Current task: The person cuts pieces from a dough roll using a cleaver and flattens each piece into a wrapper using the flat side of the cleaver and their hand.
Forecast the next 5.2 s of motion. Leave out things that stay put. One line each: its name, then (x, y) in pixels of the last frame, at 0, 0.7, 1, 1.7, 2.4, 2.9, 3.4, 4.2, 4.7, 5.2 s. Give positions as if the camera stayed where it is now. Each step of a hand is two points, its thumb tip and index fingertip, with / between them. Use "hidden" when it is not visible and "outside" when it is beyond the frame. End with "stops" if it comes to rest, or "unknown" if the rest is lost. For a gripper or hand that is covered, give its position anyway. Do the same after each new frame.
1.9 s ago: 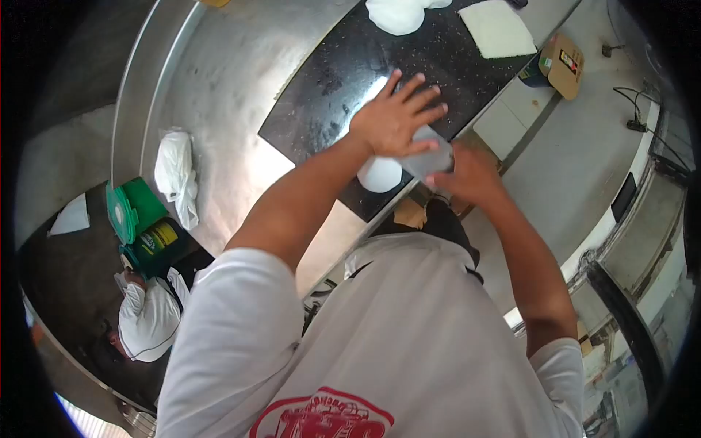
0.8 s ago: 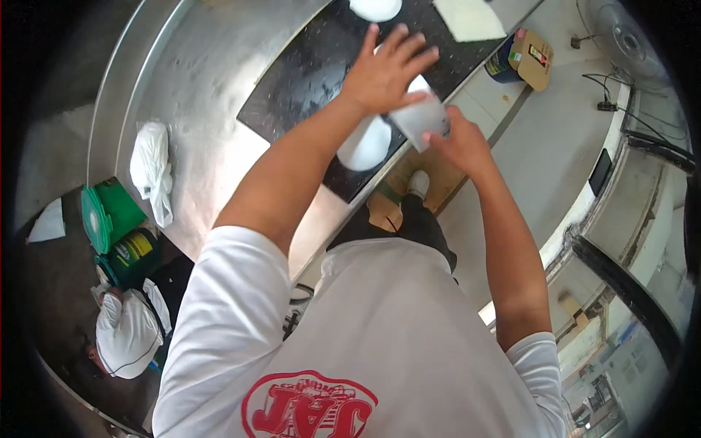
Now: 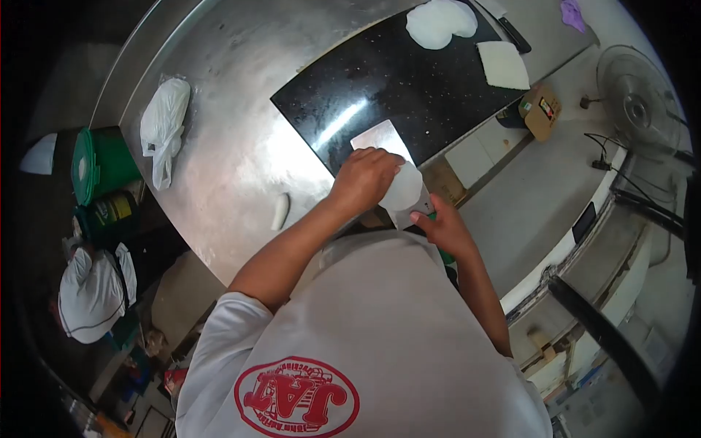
cleaver with green handle: (396, 170) (534, 103) (494, 98) (283, 223) (557, 134) (399, 199) (397, 197) (421, 144) (431, 146) (443, 152)
white dough roll: (280, 211) (280, 211) (279, 216) (255, 217) (304, 202) stops
round white dough wrapper: (400, 186) (422, 32) stops
left hand: (396, 173)/(400, 164) (389, 106)/(384, 93) (293, 217)/(279, 217) (260, 220)/(253, 215) (424, 162)/(425, 128) (415, 187)/(430, 154) (412, 200)/(435, 176) (437, 144)/(454, 115) (446, 143)/(462, 112) (461, 149)/(478, 119)
right hand: (412, 216)/(417, 205) (531, 142)/(527, 143) (493, 124)/(489, 129) (321, 241)/(324, 235) (542, 168)/(534, 169) (416, 205)/(417, 200) (404, 218)/(410, 194) (424, 179)/(439, 160) (437, 173)/(450, 151) (447, 170)/(461, 154)

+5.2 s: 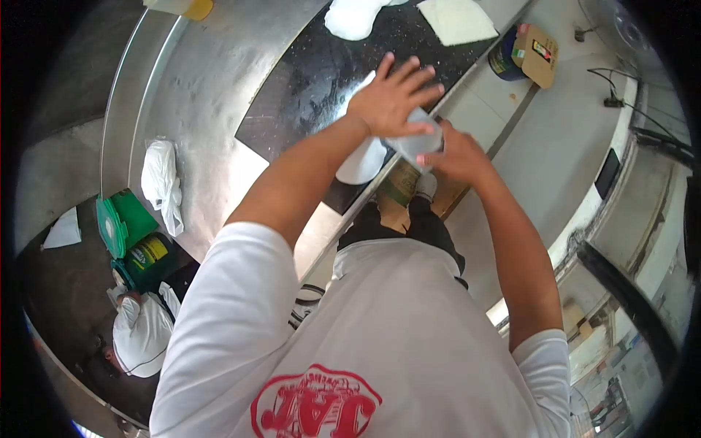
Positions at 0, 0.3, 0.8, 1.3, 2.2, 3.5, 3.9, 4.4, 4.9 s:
cleaver with green handle: (414, 137) (395, 127) (359, 172) (451, 127) (485, 77) (331, 212) (353, 200) (325, 204) (275, 241)
white dough roll: (288, 223) (288, 223) (288, 223) (288, 223) (288, 223) hidden (276, 241) (251, 237) (257, 237)
round white dough wrapper: (360, 161) (360, 161) (360, 180) (365, 38) (346, 25) stops
left hand: (430, 129)/(441, 89) (351, 94)/(334, 56) (344, 169)/(341, 159) (344, 37)/(337, 25) unknown
right hand: (421, 155)/(436, 132) (396, 171)/(415, 153) (374, 205)/(385, 189) (477, 165)/(474, 153) (501, 119)/(502, 113) (357, 248)/(363, 244) (387, 231)/(391, 224) (366, 232)/(366, 220) (312, 255)/(309, 249)

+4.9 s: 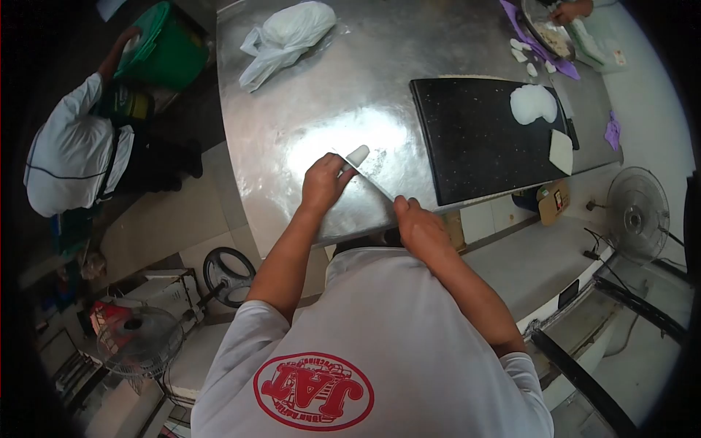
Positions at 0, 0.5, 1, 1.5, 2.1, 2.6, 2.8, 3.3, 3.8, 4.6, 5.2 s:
cleaver with green handle: (371, 181) (457, 228) (557, 161) (468, 205) (480, 196) (488, 187) (466, 211) (478, 204) (510, 177) (470, 198) (520, 211)
white dough roll: (346, 163) (363, 154) stops
round white dough wrapper: (359, 153) (359, 153) (359, 153) (359, 153) (359, 153) (359, 153) (359, 153) (359, 153) (359, 153) (472, 207) (509, 205)
left hand: (354, 170)/(344, 164) (436, 178)/(425, 178) (499, 194)/(506, 168) (488, 207)/(500, 188) (491, 197)/(506, 184) (503, 187)/(516, 172) (491, 204)/(504, 189) (496, 200)/(508, 183) (528, 168)/(544, 149) (491, 195)/(495, 189) (539, 161)/(533, 146)
right hand: (405, 217)/(404, 210) (470, 263)/(472, 261) (555, 178)/(548, 181) (474, 218)/(472, 221) (485, 208)/(489, 208) (491, 205)/(497, 201) (470, 227)/(474, 220) (481, 221)/(486, 208) (507, 194)/(520, 191) (477, 232)/(480, 227) (522, 238)/(517, 235)

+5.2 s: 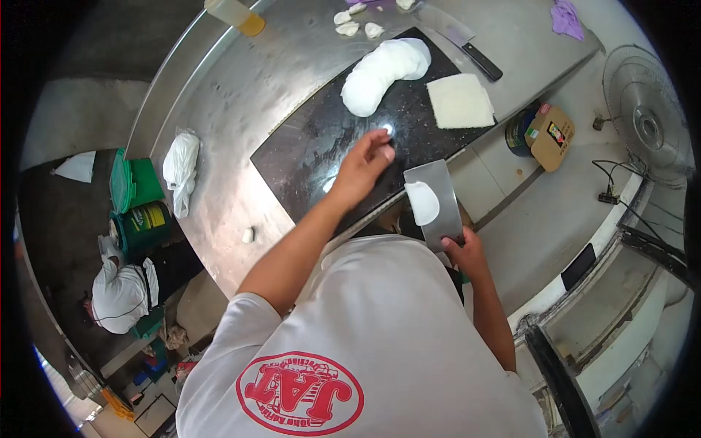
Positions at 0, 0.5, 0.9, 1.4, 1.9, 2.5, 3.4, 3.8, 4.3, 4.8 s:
cleaver with green handle: (436, 206) (458, 194) (476, 175) (451, 146) (247, 243) (270, 258) (441, 150) (358, 211) (365, 205) (369, 199)
white dough roll: (249, 234) (249, 234) (249, 234) (249, 234) (236, 238) stops
round white dough wrapper: (423, 203) (445, 196) (354, 103) stops
round white dough wrapper: hidden hidden hidden hidden hidden (214, 244) (281, 220) (329, 204) stops
left hand: (392, 154)/(389, 135) (445, 194)/(441, 191) (329, 113)/(324, 106) (259, 235)/(248, 229) (244, 240)/(234, 234) (221, 233)/(224, 236) unknown
right hand: (443, 240)/(445, 235) (461, 230)/(463, 224) (477, 217)/(479, 213) (451, 176)/(451, 183) (267, 267)/(272, 265) (292, 278)/(296, 272) (445, 179)/(445, 187) (368, 223)/(380, 223) (366, 226)/(388, 210) (370, 227)/(392, 209)

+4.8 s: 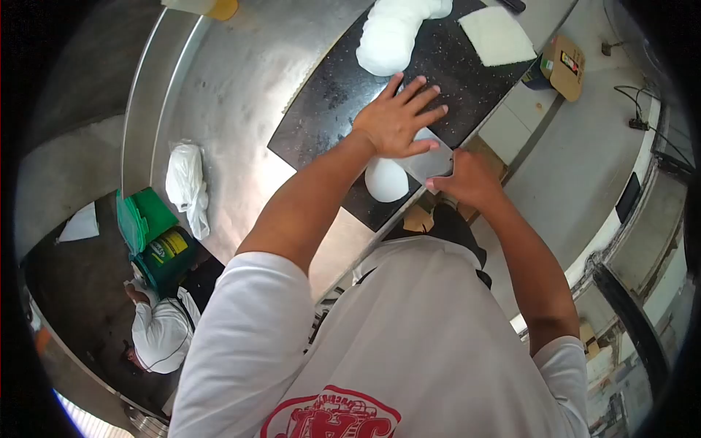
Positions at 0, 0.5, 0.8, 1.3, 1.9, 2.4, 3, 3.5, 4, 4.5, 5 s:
cleaver with green handle: (423, 160) (425, 158) (431, 204) (424, 208) (391, 170) (394, 187) (497, 106) (505, 74) (433, 171) (490, 194) (508, 76)
round white dough wrapper: (387, 180) (387, 180) (387, 180) (387, 180) (389, 178) (394, 207) (367, 57) stops
left hand: (435, 151)/(444, 115) (438, 145)/(447, 110) (451, 201)/(462, 166) (439, 202)/(453, 165) (360, 148)/(345, 116) (385, 196)/(380, 185) (329, 64)/(313, 58) (279, 233)/(267, 229) (259, 229)/(270, 236) (417, 205)/(414, 163) (425, 157)/(407, 118)
right hand: (433, 191)/(451, 166) (440, 189)/(456, 161) (441, 224)/(461, 196) (433, 221)/(446, 188) (394, 215)/(414, 194) (413, 227)/(421, 208) (523, 154)/(525, 144) (510, 108)/(510, 117) (437, 213)/(443, 213) (487, 243)/(489, 243) (511, 110)/(506, 119)

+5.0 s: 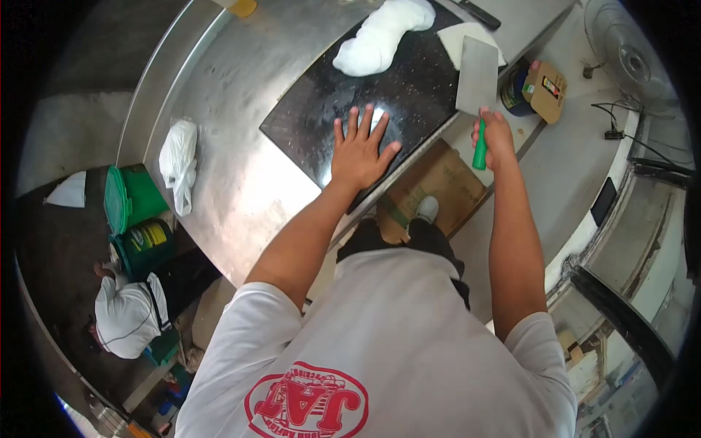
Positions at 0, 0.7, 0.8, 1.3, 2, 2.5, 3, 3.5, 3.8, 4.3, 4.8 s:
cleaver with green handle: (478, 79) (383, 190) (383, 208) (384, 207) (398, 156) (407, 153) (416, 165) (352, 162) (349, 172) (374, 152) (407, 123)
white dough roll: hidden hidden hidden hidden (364, 173) (364, 173) (364, 173) (350, 172) (349, 185) (376, 163) (362, 48)
left hand: (398, 144)/(384, 111) (405, 173)/(416, 137) (385, 213)/(410, 185) (398, 204)/(418, 175) (409, 145)/(420, 114) (421, 145)/(428, 113) (427, 156)/(442, 121) (321, 138)/(312, 115) (345, 180)/(342, 155) (378, 155)/(382, 138) (339, 41)/(331, 34)
right hand: (479, 109)/(476, 118) (398, 204)/(404, 194) (387, 226)/(398, 207) (388, 225)/(406, 207) (403, 174)/(423, 149) (414, 173)/(431, 154) (418, 178)/(438, 162) (365, 198)/(386, 184) (364, 208)/(379, 196) (409, 184)/(416, 170) (449, 147)/(456, 135)

